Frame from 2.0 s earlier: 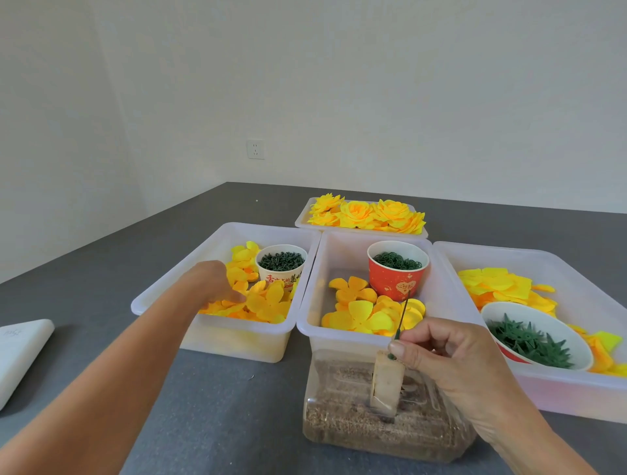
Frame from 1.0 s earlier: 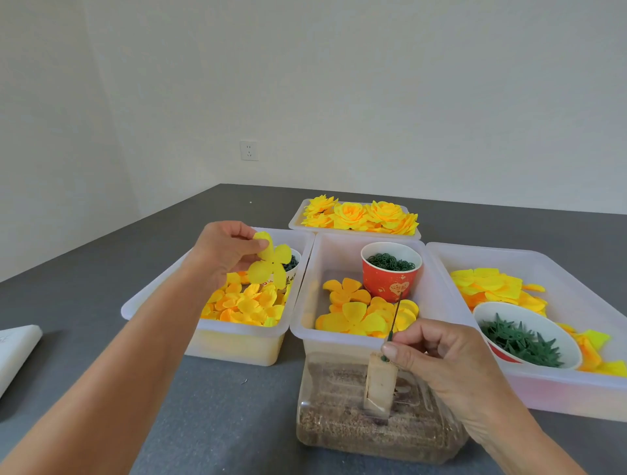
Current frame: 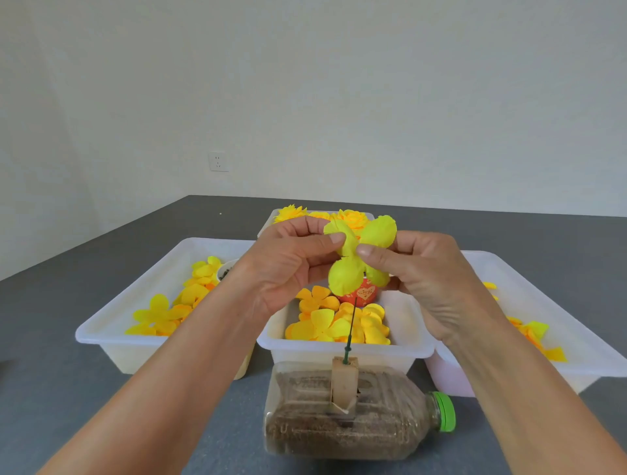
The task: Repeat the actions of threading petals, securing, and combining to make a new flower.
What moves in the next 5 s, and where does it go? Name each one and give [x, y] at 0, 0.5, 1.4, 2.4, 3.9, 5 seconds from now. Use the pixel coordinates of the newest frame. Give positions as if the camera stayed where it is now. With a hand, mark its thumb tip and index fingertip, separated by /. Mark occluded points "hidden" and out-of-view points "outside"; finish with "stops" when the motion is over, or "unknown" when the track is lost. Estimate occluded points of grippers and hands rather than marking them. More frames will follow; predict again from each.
small yellow four-lobed petal: [358, 253] [360, 272] [356, 297] [356, 299] [352, 323] [350, 353]
left hand: [345, 241]/[344, 236] [357, 276]/[352, 260] [353, 298]/[359, 288] [352, 299]/[355, 288] [349, 320]/[351, 303] [344, 353]/[340, 331]
right hand: [347, 247]/[349, 256] [356, 273]/[351, 273] [360, 299]/[348, 294] [357, 299]/[348, 296] [349, 322]/[347, 320] [344, 352]/[344, 343]

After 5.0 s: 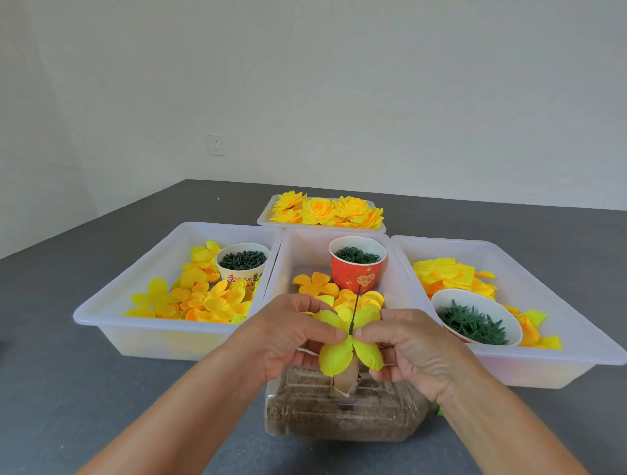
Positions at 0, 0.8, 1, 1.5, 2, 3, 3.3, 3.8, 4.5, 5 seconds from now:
small yellow four-lobed petal: [350, 339] [348, 339] [345, 343] [343, 347] [346, 352] stops
small green plastic retainer ring: hidden hidden hidden hidden hidden hidden hidden hidden [349, 248] [364, 265]
left hand: [345, 338]/[341, 316] [342, 327]/[337, 301] [345, 324]/[343, 302] [359, 330]/[356, 326] [357, 334]/[351, 333] [326, 270]/[332, 270] [324, 273]/[329, 275] [328, 274]/[330, 276] [328, 269]/[332, 269] [345, 291]/[352, 288]
right hand: [346, 337]/[345, 328] [355, 325]/[357, 306] [346, 331]/[352, 326] [346, 343]/[356, 338] [361, 263]/[364, 260] [354, 251]/[352, 245] [351, 255]/[349, 258] [349, 253]/[361, 246] [349, 251]/[351, 241] [369, 273]/[364, 257]

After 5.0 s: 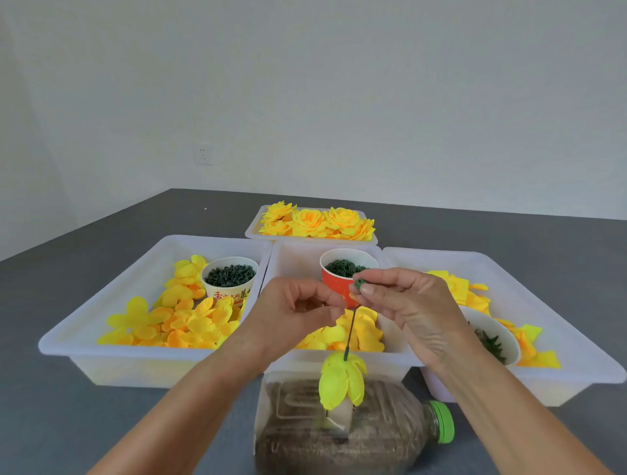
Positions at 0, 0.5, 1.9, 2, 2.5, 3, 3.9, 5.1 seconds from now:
small green plastic retainer ring: [359, 286] [373, 301] [348, 321] [347, 323] [346, 347] [345, 356] [344, 351] [343, 364]
left hand: [339, 313]/[345, 310] [365, 339]/[359, 333] [357, 336]/[349, 343] [355, 340]/[346, 343] [341, 344]/[342, 345] [346, 350]/[347, 342] [340, 346]/[349, 350] [339, 357]/[342, 364]
right hand: [364, 295]/[357, 277] [381, 318]/[376, 288] [341, 336]/[348, 315] [341, 337]/[346, 317] [334, 365]/[336, 349] [342, 361]/[339, 348] [339, 355]/[344, 356] [338, 362]/[341, 361]

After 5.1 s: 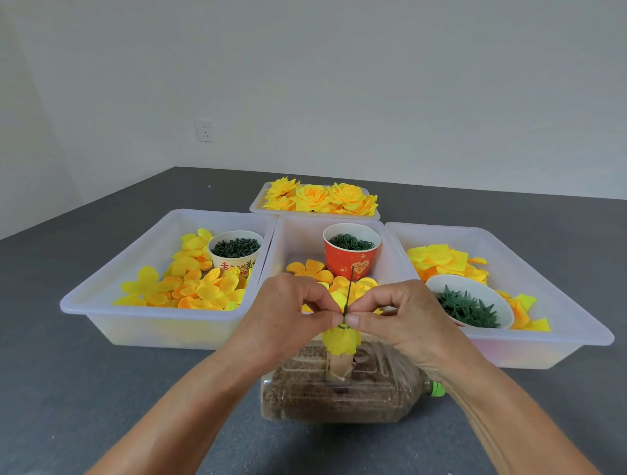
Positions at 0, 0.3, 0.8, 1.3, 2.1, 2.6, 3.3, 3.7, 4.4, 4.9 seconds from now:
large yellow four-lobed petal: hidden hidden hidden hidden hidden [341, 276] [340, 256] [336, 256] [335, 266] [347, 253]
left hand: [340, 315]/[343, 320] [341, 315]/[346, 317] [353, 318]/[353, 317] [348, 328]/[349, 322] [347, 321]/[349, 318] [342, 323]/[343, 317] [330, 251]/[314, 267] [328, 266]/[323, 267] [327, 251]/[318, 264] [335, 255]/[337, 245]
right hand: [340, 320]/[343, 318] [344, 315]/[344, 315] [358, 310]/[356, 309] [362, 301]/[364, 299] [342, 299]/[342, 306] [350, 271]/[358, 275] [349, 255]/[359, 265] [350, 259]/[354, 264] [329, 271]/[329, 260] [345, 251]/[344, 246]

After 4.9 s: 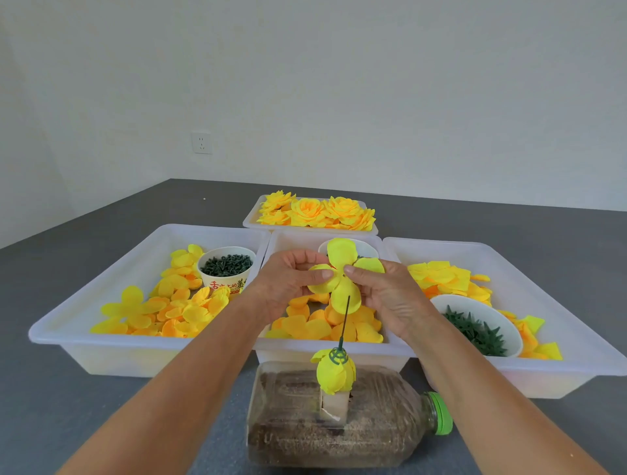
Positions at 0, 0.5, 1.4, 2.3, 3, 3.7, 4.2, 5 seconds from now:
large yellow four-lobed petal: [343, 273] [344, 252] [348, 261] [344, 299] [346, 302] [343, 316] [340, 329] [338, 342]
left hand: [330, 276]/[333, 265] [335, 248]/[332, 239] [343, 255]/[343, 244] [345, 301]/[350, 284] [345, 308]/[347, 286] [338, 312]/[343, 299] [336, 315]/[339, 302] [335, 339]/[338, 315]
right hand: [340, 271]/[339, 265] [347, 251]/[342, 241] [364, 265]/[339, 244] [347, 300]/[330, 278] [354, 308]/[333, 286] [341, 316]/[334, 305] [351, 345]/[337, 315] [340, 349]/[335, 329]

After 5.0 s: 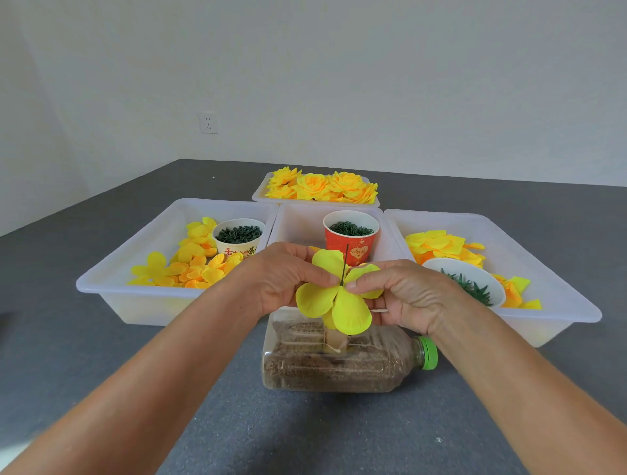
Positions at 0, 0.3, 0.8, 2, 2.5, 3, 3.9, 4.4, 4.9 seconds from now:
large yellow four-lobed petal: [339, 290] [339, 295] [338, 297] [336, 313] [343, 314] stops
large yellow four-lobed petal: hidden hidden hidden hidden hidden [306, 256] [344, 259] [341, 263] [351, 238]
left hand: [336, 287]/[340, 269] [335, 292]/[337, 274] [334, 296]/[337, 267] [343, 298]/[340, 295] stops
right hand: [341, 294]/[337, 279] [341, 299]/[335, 284] [339, 301]/[336, 275] [344, 305]/[345, 298] [319, 286]/[313, 280] [311, 274]/[313, 275] [327, 245]/[335, 255] [338, 252]/[340, 255] [363, 208]/[345, 228]

